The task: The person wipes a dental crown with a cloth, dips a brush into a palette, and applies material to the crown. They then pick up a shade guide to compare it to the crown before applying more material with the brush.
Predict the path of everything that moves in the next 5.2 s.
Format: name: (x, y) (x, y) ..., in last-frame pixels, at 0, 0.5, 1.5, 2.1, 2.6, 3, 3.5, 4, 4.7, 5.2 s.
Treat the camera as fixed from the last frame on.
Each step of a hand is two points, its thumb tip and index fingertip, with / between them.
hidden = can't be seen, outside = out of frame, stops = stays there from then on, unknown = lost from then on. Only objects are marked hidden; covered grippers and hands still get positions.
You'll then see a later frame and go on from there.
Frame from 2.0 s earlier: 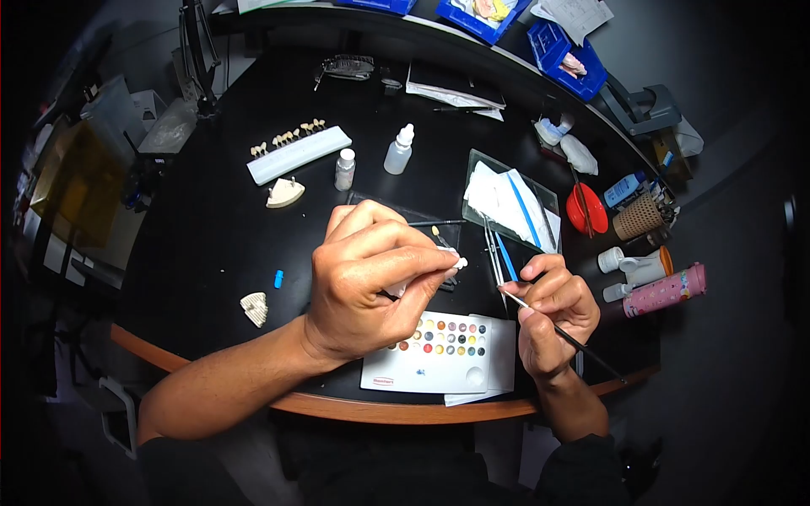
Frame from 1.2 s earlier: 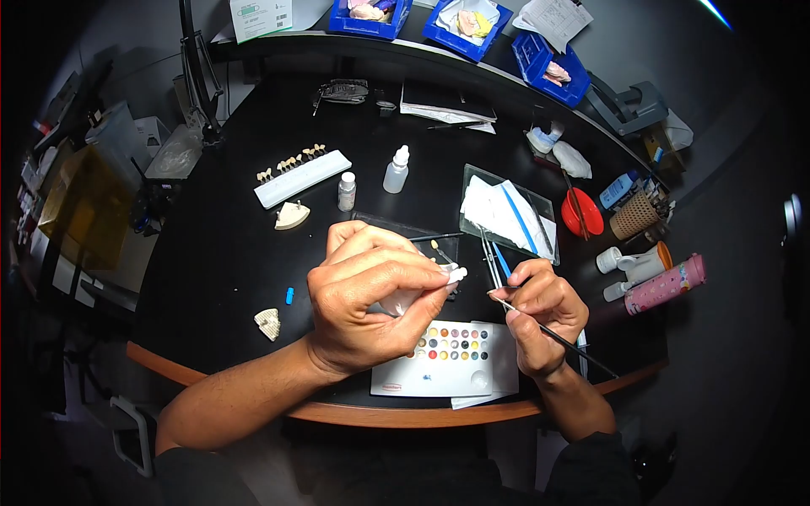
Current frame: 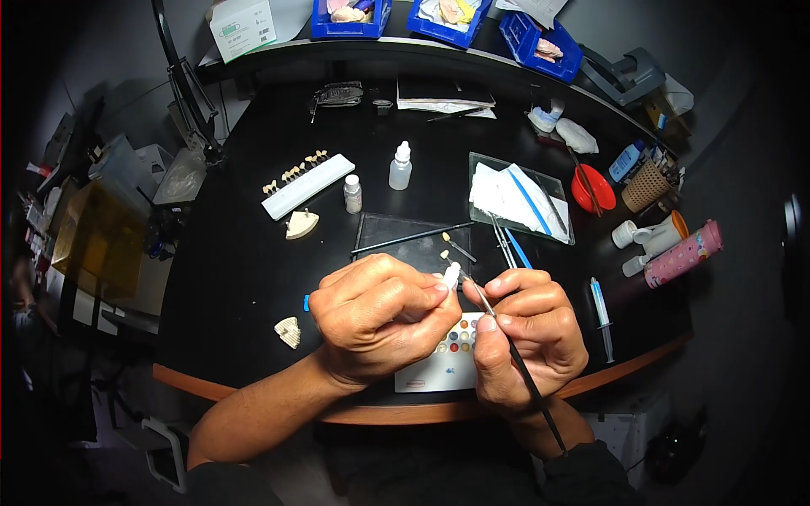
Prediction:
thin black-handled brush: (515, 354) (497, 366) (495, 360) (497, 361) (497, 361) (500, 362) (506, 357) (507, 357) (500, 359) (498, 362)
left hand: (446, 290)/(434, 297) (448, 293)/(433, 300) (442, 294)/(430, 301) (449, 297)/(439, 299) (449, 298)/(439, 300) (443, 298)/(430, 305) (450, 292)/(435, 294) (452, 292)/(437, 295) (444, 299)/(439, 296) (450, 307)/(441, 302)
right hand: (473, 320)/(502, 323) (457, 324)/(481, 326) (452, 322)/(477, 320) (456, 319)/(480, 320) (457, 320)/(480, 323) (459, 318)/(482, 322) (463, 316)/(487, 317) (465, 315)/(489, 318) (459, 319)/(482, 321) (459, 319)/(481, 328)

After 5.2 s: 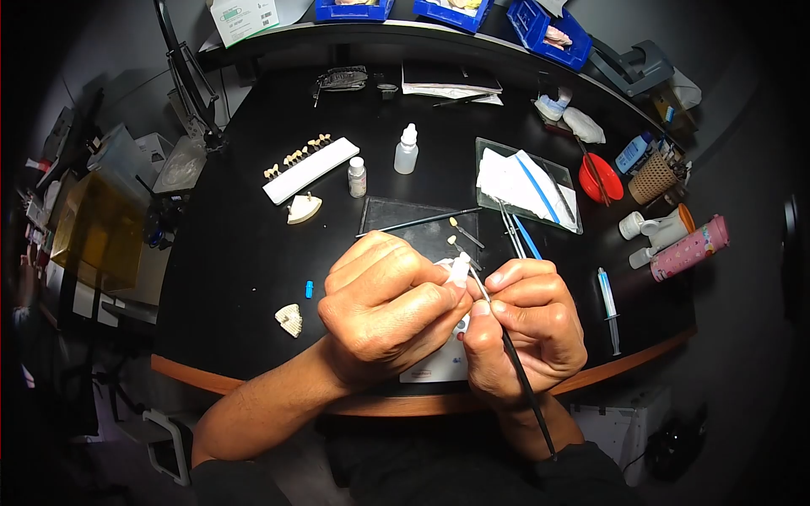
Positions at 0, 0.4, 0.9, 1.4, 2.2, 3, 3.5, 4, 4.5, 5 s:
white dental crown on tissue: (461, 264) (461, 264) (418, 217) (432, 229) (449, 232) (454, 235) (456, 236) (455, 236) (448, 240) (436, 288)
thin black-handled brush: (511, 352) (510, 351) (543, 272) (526, 279) (562, 271) (563, 272) (562, 273) (562, 273) (565, 275) (545, 281)
tooth shade guide tab: (461, 249) (461, 249) (461, 249) (461, 251) (480, 239) (485, 241) (482, 244) (483, 245) (484, 247) (468, 279)
left hand: (460, 294)/(453, 288) (458, 292)/(451, 289) (404, 228)/(402, 229) (417, 243)/(414, 249) (438, 248)/(437, 249) (434, 245)/(438, 246) (437, 246)/(439, 249) (434, 244)/(436, 250) (429, 250)/(430, 250) (416, 282)/(417, 281)
right hand: (471, 306)/(495, 316) (473, 307)/(496, 315) (503, 243)/(508, 251) (480, 266)/(497, 270) (501, 266)/(521, 259) (507, 269)/(527, 260) (504, 271)/(524, 262) (505, 271)/(525, 262) (508, 272)/(526, 262) (495, 293)/(505, 282)

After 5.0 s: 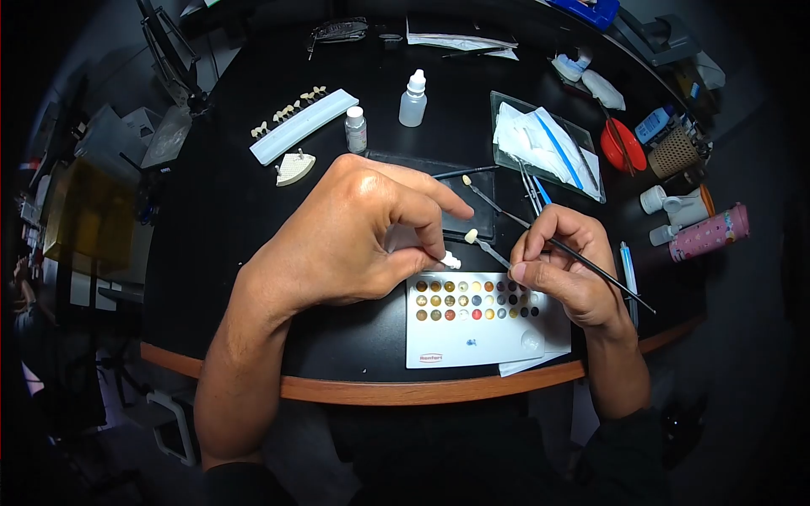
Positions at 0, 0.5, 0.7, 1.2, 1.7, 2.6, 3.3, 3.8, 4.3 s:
white dental crown on tissue: (452, 261) (461, 263) (454, 253) (450, 246) (431, 221) (407, 183) (412, 188) (416, 192) (445, 210)
thin black-handled brush: (578, 257) (582, 257) (588, 257) (580, 262) (573, 259) hidden hidden hidden (693, 501)
tooth shade guide tab: (490, 250) (488, 252) (497, 252) (486, 260) (481, 228) (469, 209) stops
left hand: (427, 253)/(428, 253) (429, 260)/(436, 259) (420, 252)/(431, 252) (413, 245)/(425, 246) (400, 224)/(409, 223) (383, 183)/(392, 183) unknown
right hand: (519, 267)/(532, 256) (519, 266)/(533, 255) (524, 266)/(538, 255) (516, 277)/(529, 268) (505, 249)/(518, 249) unknown

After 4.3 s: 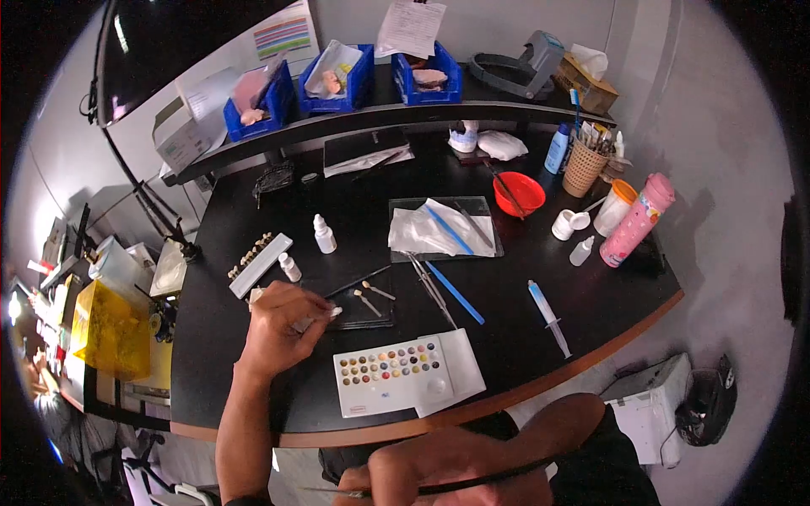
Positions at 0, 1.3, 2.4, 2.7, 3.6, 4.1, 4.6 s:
thin black-handled brush: (456, 486) hidden hidden hidden (489, 491) (470, 462) (501, 306)
right hand: outside outside outside outside outside/(489, 505) outside/(489, 494) (426, 243)/(471, 248)

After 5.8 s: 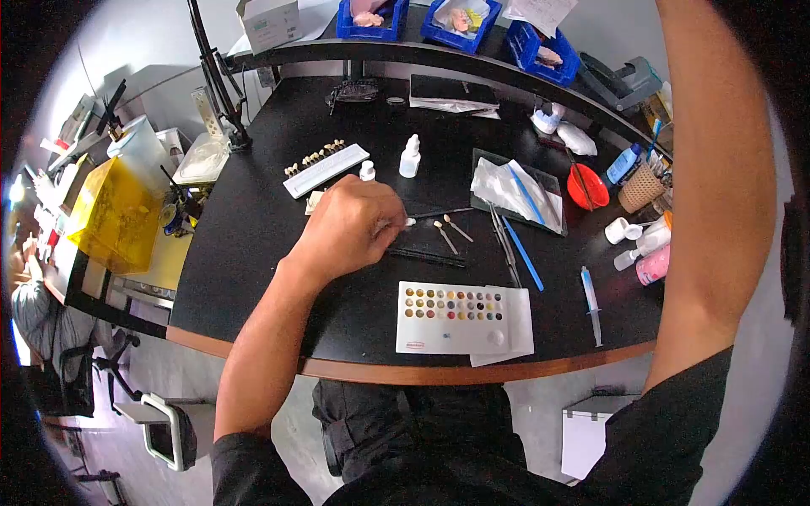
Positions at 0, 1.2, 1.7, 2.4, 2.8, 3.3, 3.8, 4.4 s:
white dental crown on tissue: (410, 221) (419, 228) (419, 228) (425, 232) (426, 231) (422, 242) (426, 245) (425, 248)
thin black-handled brush: hidden (491, 270) (497, 273) (493, 273) (513, 263) (523, 266) stops
tooth shade guide tab: (447, 238) (443, 233) (449, 240) (449, 246) (454, 242) (450, 255) stops
left hand: (392, 227)/(395, 224) (403, 231)/(398, 231) (404, 231)/(399, 231) (406, 235)/(403, 236) (406, 237)/(405, 238) (403, 245)/(403, 246) (408, 251)/(404, 249) (411, 253)/(403, 252)

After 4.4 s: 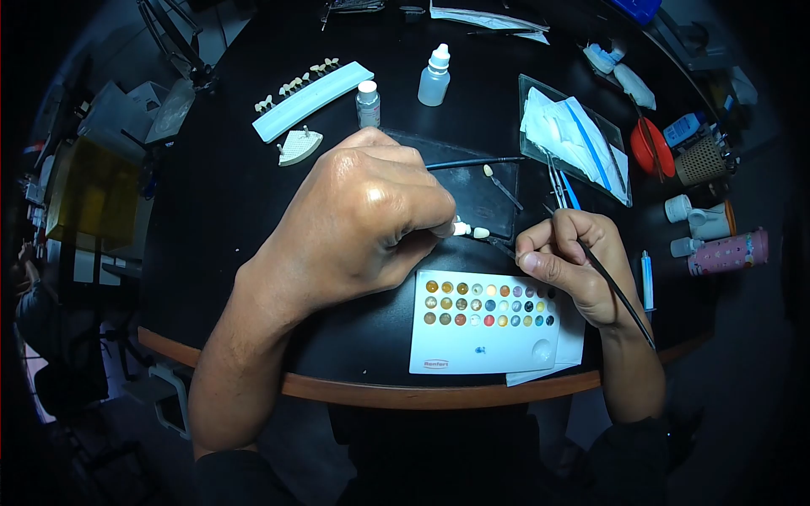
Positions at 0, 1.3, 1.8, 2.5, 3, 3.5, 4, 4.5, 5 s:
white dental crown on tissue: (462, 229) (459, 235) (459, 228) (465, 229) (461, 214) (462, 207) stops
thin black-handled brush: (602, 271) (602, 269) (599, 268) (579, 263) (573, 265) (578, 267) (612, 261) (580, 274) (614, 258)
tooth shade guide tab: (497, 243) (495, 247) (498, 220) (497, 206) (498, 206) (501, 209) (511, 222) (495, 216) (495, 216)
left hand: (437, 232)/(426, 237) (430, 241)/(422, 243) (435, 236)/(427, 245) (439, 236)/(428, 246) (438, 221)/(433, 229) (438, 216)/(437, 218) (434, 214)/(438, 220) (433, 209)/(428, 216) (434, 208)/(432, 215)
right hand: (524, 255)/(573, 263) (524, 258)/(572, 262) (524, 233)/(572, 249) (521, 223)/(562, 240) (523, 225)/(565, 243) (527, 231)/(566, 244) (540, 239)/(589, 242) (523, 222)/(565, 243) (574, 277)/(564, 277)

